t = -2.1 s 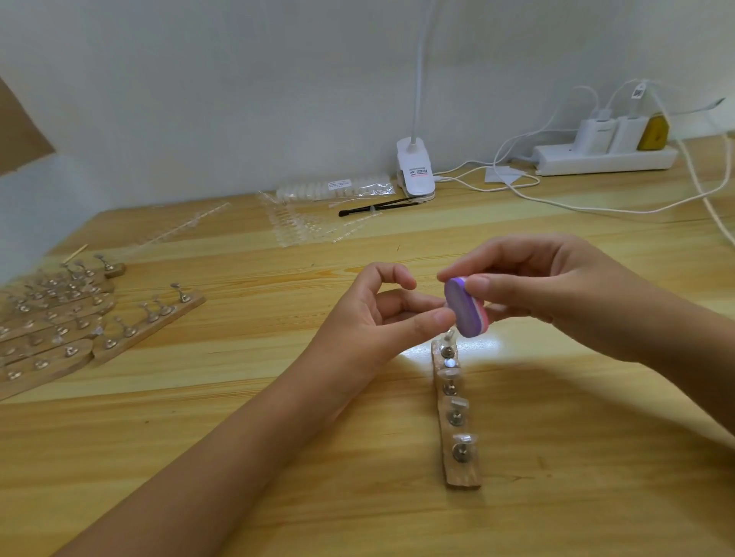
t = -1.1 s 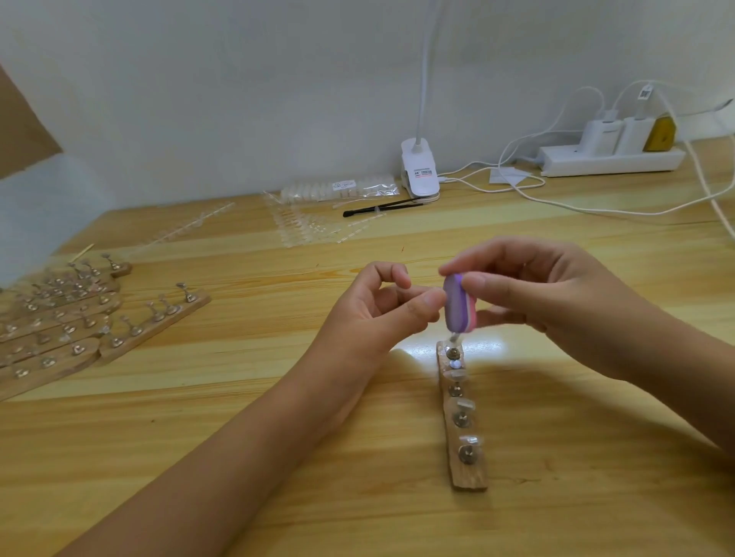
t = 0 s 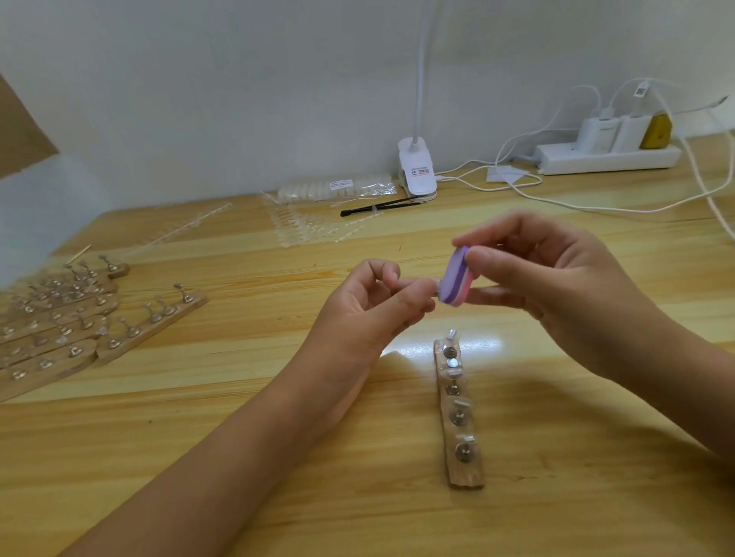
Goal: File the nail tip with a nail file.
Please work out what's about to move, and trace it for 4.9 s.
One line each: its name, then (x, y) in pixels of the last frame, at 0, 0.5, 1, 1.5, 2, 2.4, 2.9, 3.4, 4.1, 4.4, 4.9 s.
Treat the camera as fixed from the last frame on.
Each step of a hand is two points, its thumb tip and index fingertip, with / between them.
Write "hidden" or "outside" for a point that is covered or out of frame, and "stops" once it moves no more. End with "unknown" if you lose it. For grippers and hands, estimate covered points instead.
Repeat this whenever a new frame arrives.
purple and pink nail buffer: (456, 277) (442, 297) (446, 364) (463, 367) (456, 278) (467, 290) (453, 285) (440, 294) (428, 303) (432, 289) (440, 280)
clear nail tip on metal stand: (436, 288) (430, 285) (425, 278) (432, 281) (432, 282) (439, 290) (436, 294) hidden hidden hidden hidden
left hand: (425, 291)/(393, 288) (425, 286)/(389, 289) (411, 277)/(413, 265) (418, 278)/(447, 261) (424, 281)/(427, 276) (431, 287)/(431, 286) (437, 288)/(421, 295) (424, 285)/(416, 291) (421, 285)/(413, 292) (425, 279)/(415, 287) (421, 280)/(410, 285)
right hand: (478, 272)/(457, 258) (468, 277)/(452, 265) (433, 338)/(404, 322) (452, 335)/(406, 313) (475, 267)/(463, 246) (480, 271)/(465, 255) (474, 268)/(458, 252) (466, 284)/(448, 261) (458, 290)/(454, 270) (452, 282)/(457, 265) (462, 278)/(455, 261)

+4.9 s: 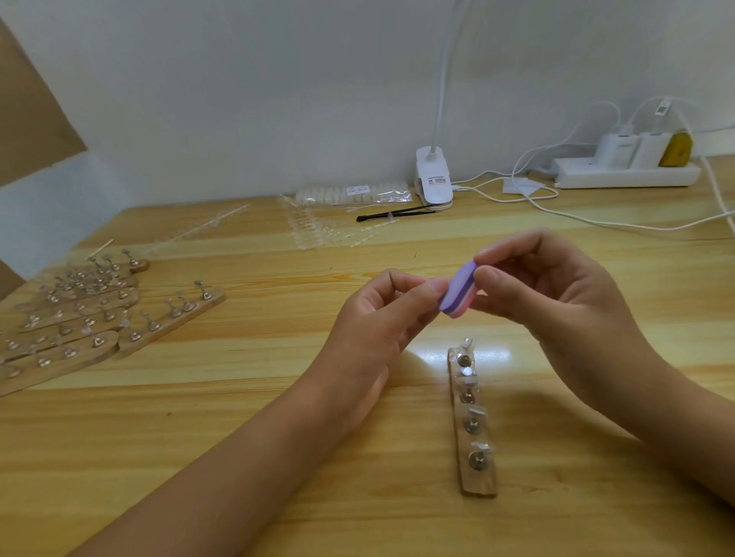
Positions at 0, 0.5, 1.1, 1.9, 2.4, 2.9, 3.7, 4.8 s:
purple and pink nail buffer: (461, 289) (469, 283) (458, 311) (437, 328) (492, 264) (486, 276) (484, 283) (476, 301)
clear nail tip on metal stand: hidden hidden hidden hidden (459, 340) (467, 371) hidden (466, 367)
clear nail tip on metal stand: (467, 392) (467, 392) (467, 392) (467, 392) (467, 392) (467, 392) (471, 391) (408, 346)
left hand: (441, 288)/(430, 293) (453, 294)/(441, 300) (455, 296)/(443, 304) (448, 290)/(433, 299) (462, 327)/(453, 331) (480, 361)/(459, 362) (460, 389)/(474, 377) (442, 346)/(416, 333)
right hand: (484, 289)/(476, 271) (491, 279)/(480, 259) (483, 295)/(469, 277) (455, 318)/(450, 304) (516, 251)/(510, 242) (510, 263)/(501, 250) (505, 270)/(492, 259) (496, 288)/(480, 278)

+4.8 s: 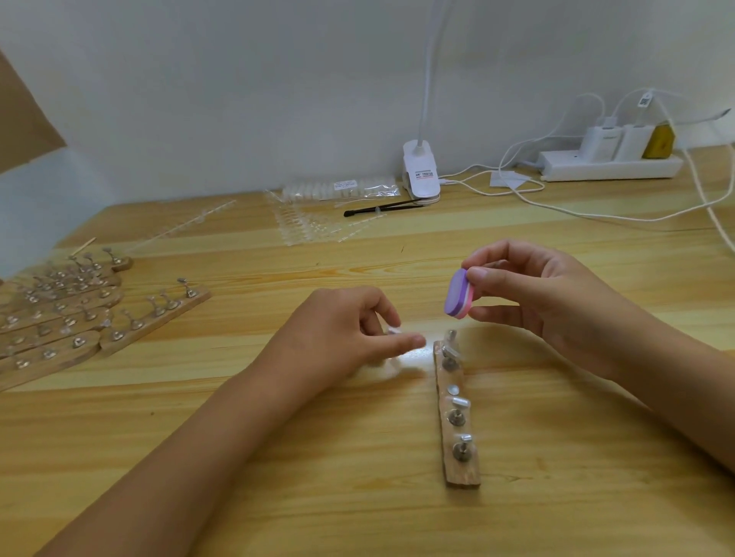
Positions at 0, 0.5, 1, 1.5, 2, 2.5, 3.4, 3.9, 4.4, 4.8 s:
purple and pink nail buffer: (459, 293) (461, 291) (460, 278) (445, 294) (442, 279) (453, 262) (448, 273) (479, 243) (452, 293) (451, 280)
clear nail tip on metal stand: (393, 340) (397, 347) (414, 284) (423, 283) (424, 287) (427, 285) (429, 284) stops
left hand: (427, 339)/(401, 326) (396, 351)/(403, 339) (424, 298)/(422, 288) (417, 281)/(433, 272) (416, 283)/(429, 282) (417, 280)/(425, 278) (422, 280)/(430, 278) (426, 287)/(436, 282) (431, 289)/(449, 275) (431, 286)/(447, 280)
right hand: (479, 279)/(463, 270) (481, 276)/(458, 268) (487, 263)/(455, 254) (474, 280)/(443, 265) (469, 281)/(447, 262) (481, 261)/(463, 244) (473, 271)/(454, 256) (506, 228)/(486, 220) (462, 289)/(437, 262) (472, 283)/(448, 260)

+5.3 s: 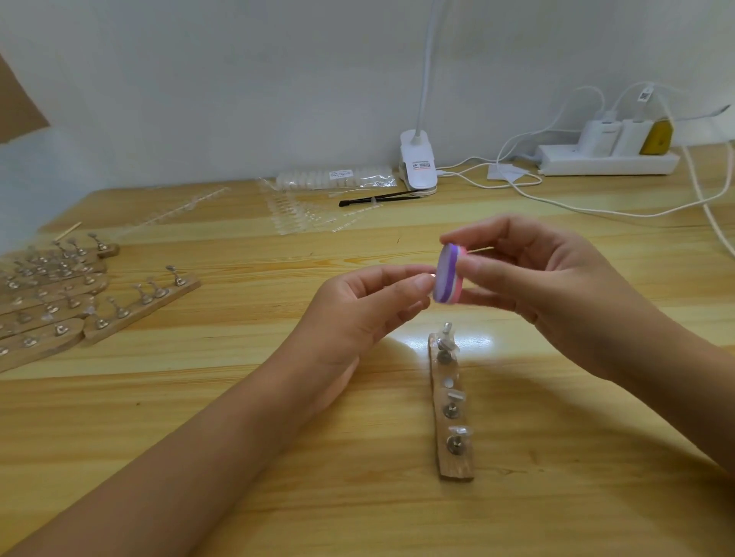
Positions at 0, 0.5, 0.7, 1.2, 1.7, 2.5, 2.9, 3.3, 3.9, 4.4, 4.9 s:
purple and pink nail buffer: (449, 273) (447, 292) (447, 295) (453, 273) (448, 283) (442, 296) (460, 269) (451, 272) (443, 298) (469, 260) (456, 291)
left hand: (429, 279)/(446, 268) (434, 278)/(446, 273) (430, 285)/(448, 280) (430, 287)/(447, 279) (425, 278)/(444, 274) (420, 273)/(434, 275) (426, 276)/(428, 278) (421, 275)/(439, 273) (424, 279)/(433, 275) (433, 285)/(442, 281) (435, 287)/(445, 284)
right hand: (469, 271)/(442, 251) (467, 277)/(442, 259) (466, 281)/(439, 262) (470, 268)/(447, 252) (471, 283)/(455, 265) (457, 293)/(445, 266) (481, 267)/(469, 243) (468, 274)/(458, 252) (461, 288)/(447, 263) (480, 249)/(465, 233) (469, 279)/(447, 261)

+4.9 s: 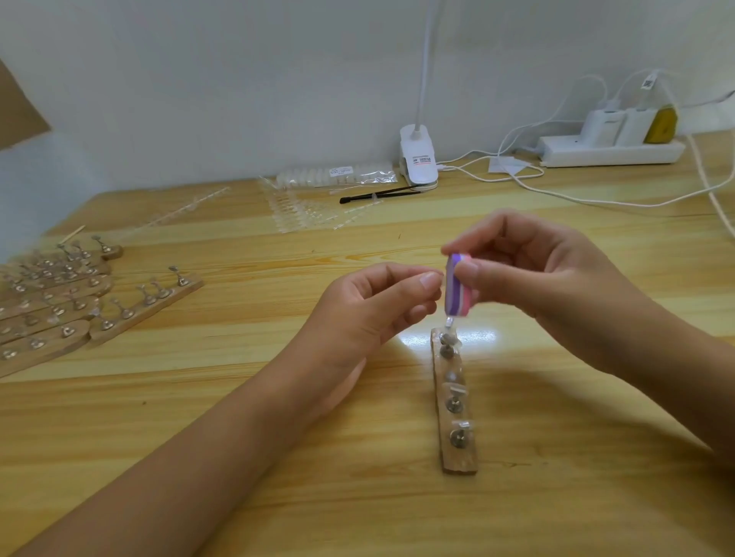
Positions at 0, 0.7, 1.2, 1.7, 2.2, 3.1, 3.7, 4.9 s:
purple and pink nail buffer: (457, 285) (457, 297) (455, 294) (470, 234) (467, 257) (459, 265) (465, 270) (469, 267)
clear nail tip on metal stand: hidden hidden hidden hidden (428, 282) (439, 280) (443, 290) (451, 372)
left hand: (436, 281)/(446, 279) (432, 283)/(444, 277) (438, 281)/(445, 274) (455, 299)/(451, 287) (414, 272)/(414, 266) (433, 284)/(434, 278) (440, 293)/(443, 288) (460, 363)/(436, 363)
right hand: (469, 272)/(448, 255) (465, 281)/(444, 263) (468, 278)/(445, 262) (492, 225)/(476, 209) (487, 250)/(458, 218) (480, 256)/(455, 240) (482, 252)/(455, 239) (484, 251)/(455, 247)

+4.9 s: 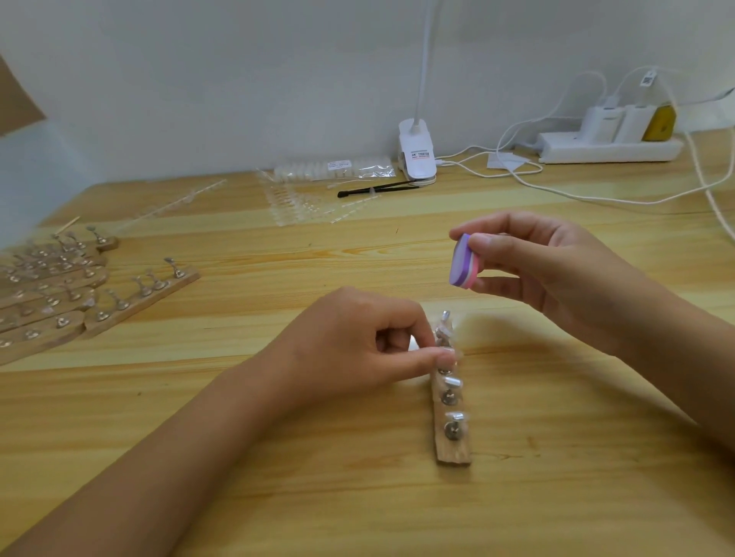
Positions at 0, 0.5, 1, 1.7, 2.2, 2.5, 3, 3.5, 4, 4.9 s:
purple and pink nail buffer: (465, 261) (466, 259) (466, 261) (461, 262) (457, 279) (456, 280) (448, 287) (435, 286) (425, 274) (467, 282)
clear nail tip on metal stand: (449, 394) (450, 396) (436, 355) (407, 251) (423, 270) (426, 269) (424, 280) (424, 278) hidden hidden
left hand: (455, 356)/(432, 356) (435, 393)/(448, 377) (436, 355)/(432, 340) (411, 264)/(422, 249) (430, 291)/(421, 280) (437, 285)/(424, 278) (426, 261)/(428, 269) (426, 265)/(422, 278) (415, 262)/(411, 272) (446, 294)/(400, 287)
right hand: (480, 245)/(452, 240) (482, 243)/(453, 236) (481, 243)/(451, 238) (473, 245)/(440, 243) (472, 257)/(432, 256) (470, 255)/(431, 256) (459, 271)/(426, 265) (445, 272)/(435, 259) (440, 272)/(444, 251) (467, 255)/(434, 258)

